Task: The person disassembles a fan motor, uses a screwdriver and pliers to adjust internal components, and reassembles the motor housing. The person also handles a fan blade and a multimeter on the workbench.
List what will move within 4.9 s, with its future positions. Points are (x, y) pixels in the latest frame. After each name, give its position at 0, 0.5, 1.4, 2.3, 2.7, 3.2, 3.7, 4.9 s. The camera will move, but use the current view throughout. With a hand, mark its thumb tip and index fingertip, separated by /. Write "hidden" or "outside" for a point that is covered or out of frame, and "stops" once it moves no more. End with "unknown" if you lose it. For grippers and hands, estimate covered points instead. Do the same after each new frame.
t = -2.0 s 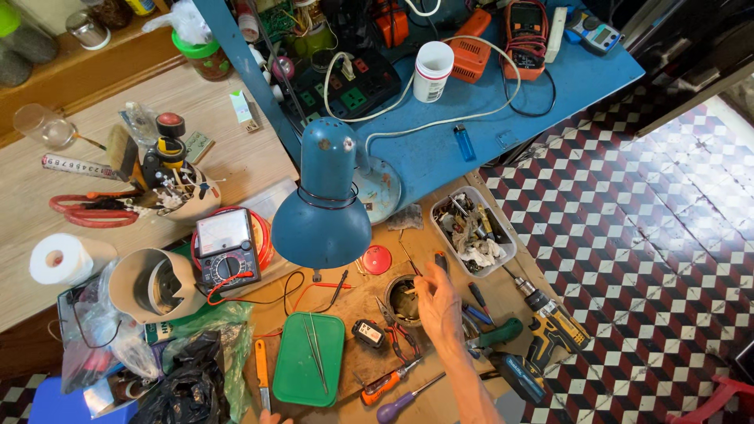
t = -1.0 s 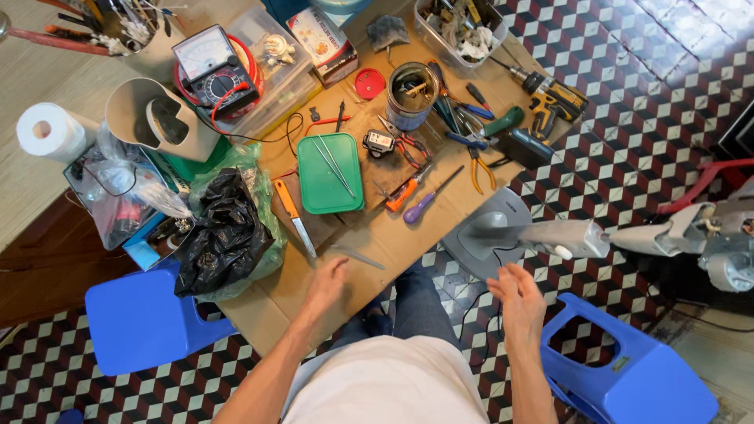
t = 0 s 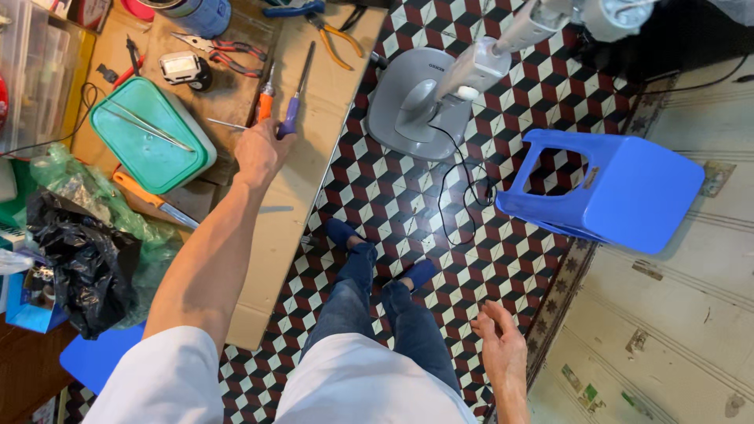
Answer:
plastic box with green lid: (151, 137) (151, 137) (151, 137) (151, 137) (151, 137) (151, 137) (151, 137) (132, 108)
left hand: (294, 137)/(280, 134) (306, 158)/(289, 145) (439, 247)/(446, 242) (421, 260)/(426, 250) (393, 286)/(396, 267) (364, 315)/(365, 293) (322, 324)/(332, 306) (135, 129)/(126, 135)
right hand: (485, 314)/(488, 303) (499, 270)/(501, 262) (511, 268)/(505, 251) (473, 289)/(466, 267) (432, 301)/(424, 281) (404, 331)/(399, 311) (381, 335)/(381, 315) (304, 187)/(307, 179)

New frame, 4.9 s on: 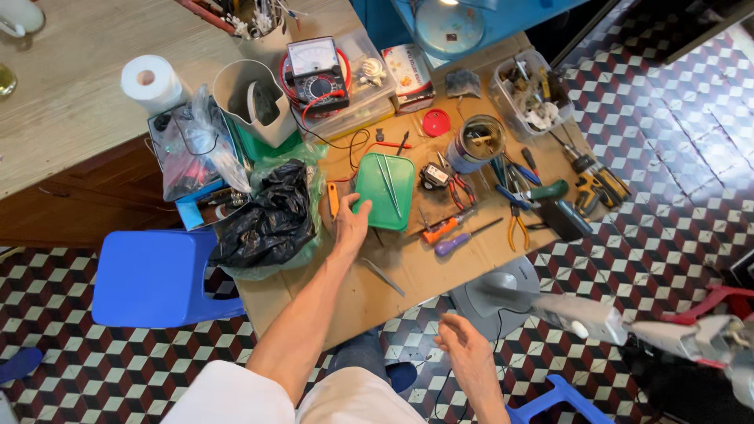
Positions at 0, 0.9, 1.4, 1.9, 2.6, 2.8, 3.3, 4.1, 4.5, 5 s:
plastic box with green lid: (384, 191) (371, 253) (305, 303) (320, 306) stops
orange-handled screwdriver: (445, 227) (445, 227) (445, 227) (446, 235) (473, 271) (475, 256) (458, 253) (432, 262) (468, 242) (466, 245)
open blue tin can: (476, 144) (476, 144) (476, 144) (476, 144) (476, 144) (476, 144) (476, 144) (476, 144) (476, 144) (477, 164)
large wooden board: (424, 210) (424, 210) (424, 210) (424, 210) (418, 209) (417, 211) (420, 219) (412, 213) stops
left hand: (370, 199)/(355, 192) (355, 296)/(352, 297) (294, 347)/(293, 346) (353, 275)/(350, 274) (400, 209)/(384, 168) (402, 217)/(386, 170) (406, 232)/(388, 188) (398, 210)/(387, 170) (393, 190)/(388, 167) (480, 190)/(484, 143)
right hand: (444, 326)/(441, 318) (391, 263)/(401, 248) (342, 314)/(345, 299) (448, 242)/(444, 248) (470, 279)/(469, 280) (475, 265)/(474, 265) (459, 265)/(460, 268) (426, 269)/(426, 268) (454, 250)/(453, 254) (450, 253)/(448, 251)

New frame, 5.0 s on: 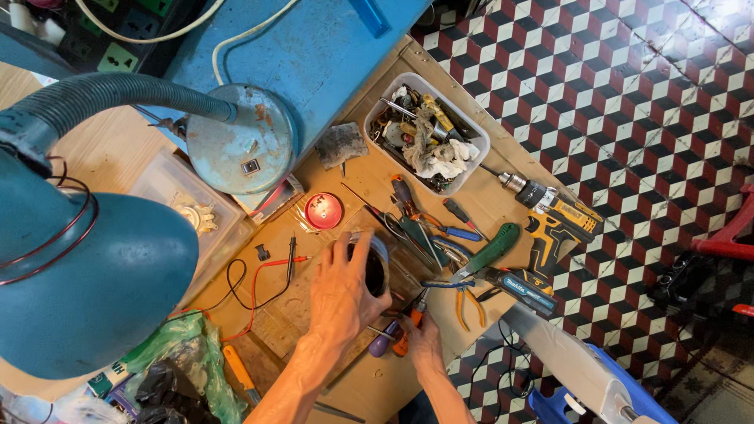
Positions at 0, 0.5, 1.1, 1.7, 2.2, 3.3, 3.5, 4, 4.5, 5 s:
orange-handled screwdriver: (411, 324) (428, 339) outside outside outside outside outside outside outside outside
grey pedestal fan with exposed motor: (583, 375) (583, 375) (583, 375) (583, 375) (583, 375) outside outside outside outside outside
open blue tin can: (368, 266) (363, 276) (355, 280) stops
left hand: (388, 290)/(369, 226) (378, 284)/(357, 228) outside outside outside outside outside outside outside outside
right hand: (404, 316)/(405, 309) (412, 327)/(417, 327) outside outside outside outside outside outside outside outside

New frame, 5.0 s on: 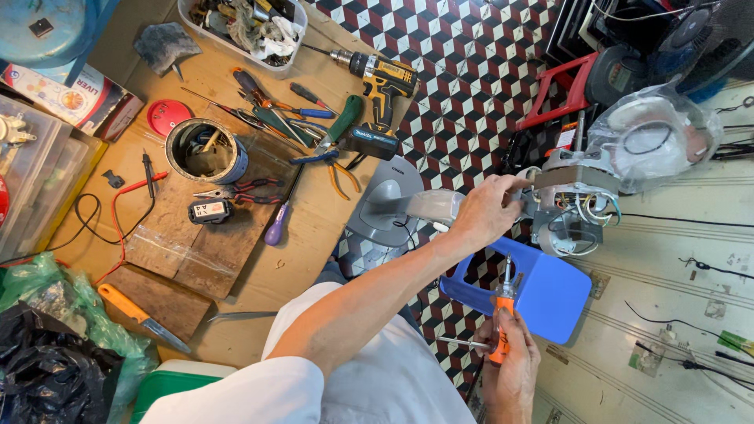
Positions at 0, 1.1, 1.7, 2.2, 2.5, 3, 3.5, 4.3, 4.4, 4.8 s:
orange-handled screwdriver: (502, 318) (503, 324) (499, 321) (501, 319) (499, 320) (493, 319) (492, 322) (486, 368) (487, 371) (505, 391)
grey pedestal fan with exposed motor: (512, 206) (522, 211) (520, 214) (522, 212) (520, 213) (518, 213) (481, 225) stops
left hand: (523, 199)/(527, 182) (523, 201)/(525, 186) (528, 213)/(526, 191) (525, 208)/(532, 188) (523, 205)/(525, 188) (520, 213)/(525, 187) (411, 158)/(417, 143) (367, 205)/(369, 202) (372, 212)/(371, 206) (384, 230)/(380, 210)
right hand: (508, 314)/(495, 308) (507, 322)/(493, 312) (505, 321)/(490, 312) (507, 320)/(491, 308) (505, 320)/(490, 309) (500, 317)/(485, 310) (498, 323)/(484, 312) (491, 367)/(477, 356) (493, 371)/(479, 360) (510, 390)/(496, 380)

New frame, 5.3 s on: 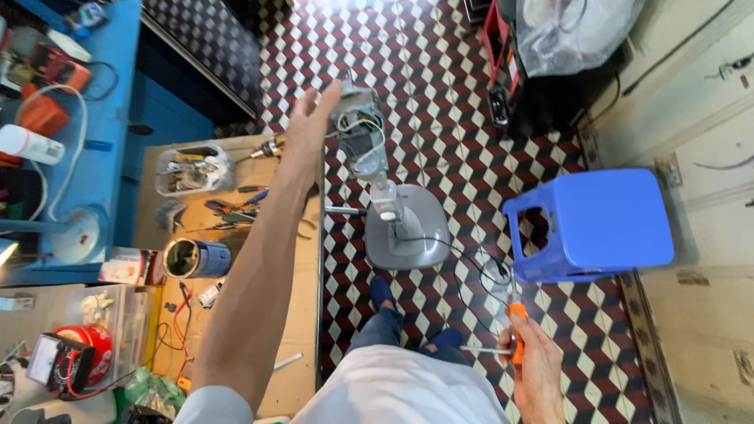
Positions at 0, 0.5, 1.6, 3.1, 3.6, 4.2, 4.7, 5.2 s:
orange-handled screwdriver: (517, 320) (524, 310) (514, 302) (493, 294) (495, 286) (482, 263) (375, 253) (293, 251)
grey pedestal fan with exposed motor: (379, 183) (377, 177) (370, 174) (364, 175) (378, 150) (393, 145) (360, 165) (360, 165)
left hand: (333, 91)/(314, 94) (346, 95)/(339, 95) (350, 88)/(348, 98) (343, 90)/(345, 102) (362, 70)/(356, 84) (369, 61)/(361, 75) (317, 228)/(331, 232) (292, 248)/(295, 252)
right hand: (518, 318)/(507, 317) (523, 306)/(514, 305) (512, 296)/(504, 300) (487, 288)/(483, 290) (489, 280)/(488, 282) (475, 258)/(474, 258) (367, 260)/(370, 256) (323, 271)/(333, 250)

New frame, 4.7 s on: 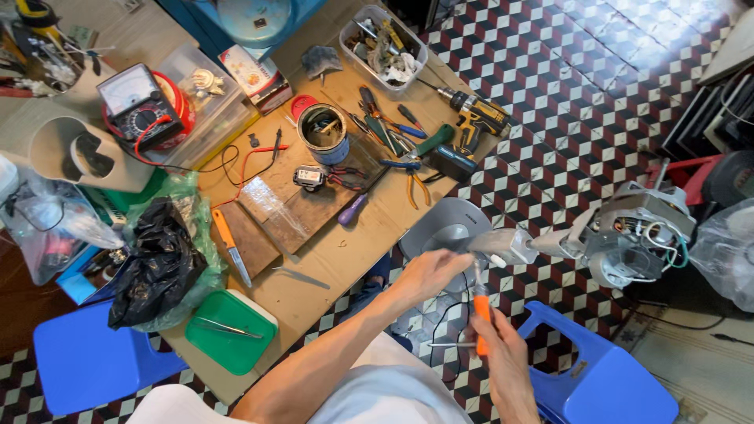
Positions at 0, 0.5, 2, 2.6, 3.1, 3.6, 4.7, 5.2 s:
orange-handled screwdriver: (481, 311) (391, 210) (370, 222) stops
grey pedestal fan with exposed motor: (554, 244) (554, 244) (569, 262) (553, 252) (547, 248) stops
red-handled pliers: (342, 177) (342, 177) (342, 177) (342, 177) (342, 177) (358, 169) (725, 368) outside
left hand: (470, 258)/(460, 256) (399, 215)/(391, 215) (657, 216)/(642, 223) (643, 196)/(631, 204) (365, 211)/(358, 176) (386, 176)/(383, 161) (644, 335)/(646, 319) (568, 301)/(568, 294)
right hand: (476, 317)/(472, 306) (423, 277)/(436, 258) (583, 338)/(576, 341) (452, 256)/(456, 255) (418, 258)/(420, 256) (426, 277)/(426, 276) (696, 342)/(672, 324) outside

